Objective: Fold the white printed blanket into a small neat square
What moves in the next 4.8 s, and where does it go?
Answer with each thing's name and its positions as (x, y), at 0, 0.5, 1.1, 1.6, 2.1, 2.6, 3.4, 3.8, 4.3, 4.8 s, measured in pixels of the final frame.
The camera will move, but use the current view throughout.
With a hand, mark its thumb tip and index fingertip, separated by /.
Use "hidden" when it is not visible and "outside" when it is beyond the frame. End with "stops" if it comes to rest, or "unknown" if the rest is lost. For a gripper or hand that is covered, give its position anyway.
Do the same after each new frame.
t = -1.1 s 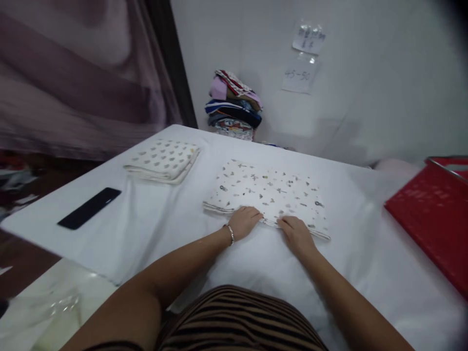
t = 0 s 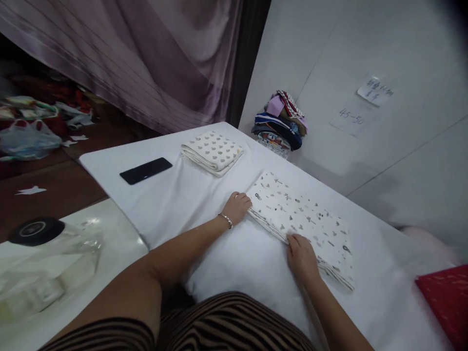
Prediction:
white blanket with small mixed prints: (302, 218) (298, 216) (295, 212) (295, 213) (293, 212) (294, 212) (293, 213) stops
left hand: (244, 206)/(251, 207) (245, 201)/(240, 188) (248, 198)/(244, 196) (248, 198)/(245, 197) (244, 200)/(244, 197) (244, 200)/(244, 196) (244, 200)/(244, 195) (240, 205)/(242, 197) (240, 201)/(241, 194) (244, 200)/(242, 196)
right hand: (292, 246)/(285, 236) (249, 207)/(250, 202) (253, 202)/(251, 204) (251, 204)/(248, 201) (248, 207)/(247, 209) (250, 203)/(250, 205) (253, 198)/(255, 202) (245, 205)/(245, 205) stops

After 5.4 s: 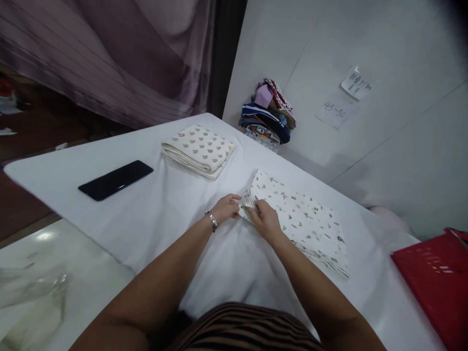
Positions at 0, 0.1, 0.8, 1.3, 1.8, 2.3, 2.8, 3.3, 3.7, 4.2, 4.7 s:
white blanket with small mixed prints: (298, 214) (298, 215) (297, 214) (296, 214) (292, 213) (290, 213) (291, 213) (290, 213) (288, 213) (282, 210) (289, 213)
left hand: (242, 210)/(242, 200) (241, 209)/(242, 200) (250, 204)/(243, 202) (237, 208)/(235, 200) (239, 208)/(236, 199) (242, 205)/(236, 198) stops
right hand: (251, 208)/(251, 207) (251, 208)/(251, 207) (245, 215)/(243, 211) (279, 241)/(277, 228) (354, 277)/(348, 271) (345, 260)/(348, 269) (349, 260)/(352, 271) (341, 260)/(347, 272) (347, 250)/(350, 261) (339, 257)/(347, 269) (336, 261)/(347, 271)

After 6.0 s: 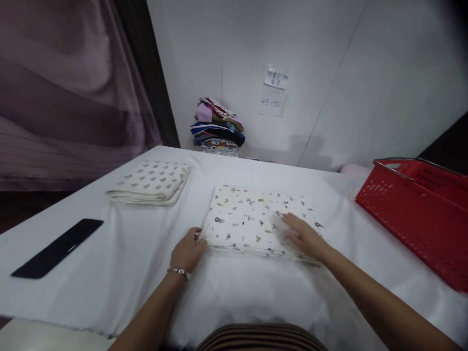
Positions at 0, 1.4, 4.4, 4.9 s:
right hand: (287, 233)/(281, 219) (215, 200)/(217, 190) (307, 196)/(308, 198) (319, 227)/(323, 223)

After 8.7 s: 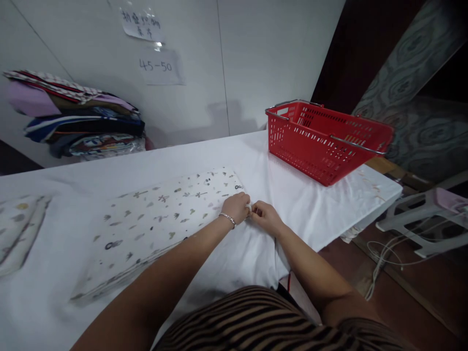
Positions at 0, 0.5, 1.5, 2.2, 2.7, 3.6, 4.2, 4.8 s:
white blanket with small mixed prints: (168, 219) (168, 220) (168, 219) (169, 220) (172, 217) (178, 217) (173, 218) (174, 218)
left hand: (245, 207)/(248, 206) (246, 209)/(248, 207) (246, 207)/(248, 208) (249, 212)/(252, 211) (251, 214)/(253, 213) (191, 240)/(195, 238) (196, 236)/(198, 238) (195, 234)/(197, 238)
right hand: (251, 213)/(253, 214) (253, 213)/(253, 214) (252, 210)/(256, 216) (255, 212)/(255, 207) (254, 208)/(254, 205) (254, 213)/(253, 207) (240, 214)/(238, 216) (217, 224)/(217, 229)

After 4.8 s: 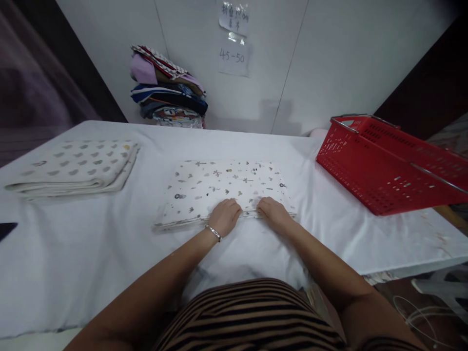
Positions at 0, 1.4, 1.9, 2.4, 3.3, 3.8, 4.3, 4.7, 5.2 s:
left hand: (241, 210)/(240, 214) (241, 213)/(238, 217) (227, 219)/(227, 219) (202, 222)/(204, 221) (155, 232)/(158, 227) (154, 233)/(157, 228) (153, 229)/(156, 224) (150, 226)/(156, 225) (153, 220)/(154, 217)
right hand: (260, 209)/(258, 213) (254, 214)/(251, 215) (248, 218)/(243, 216) (239, 218)/(235, 218) (161, 229)/(165, 230) (159, 227)/(163, 229) stops

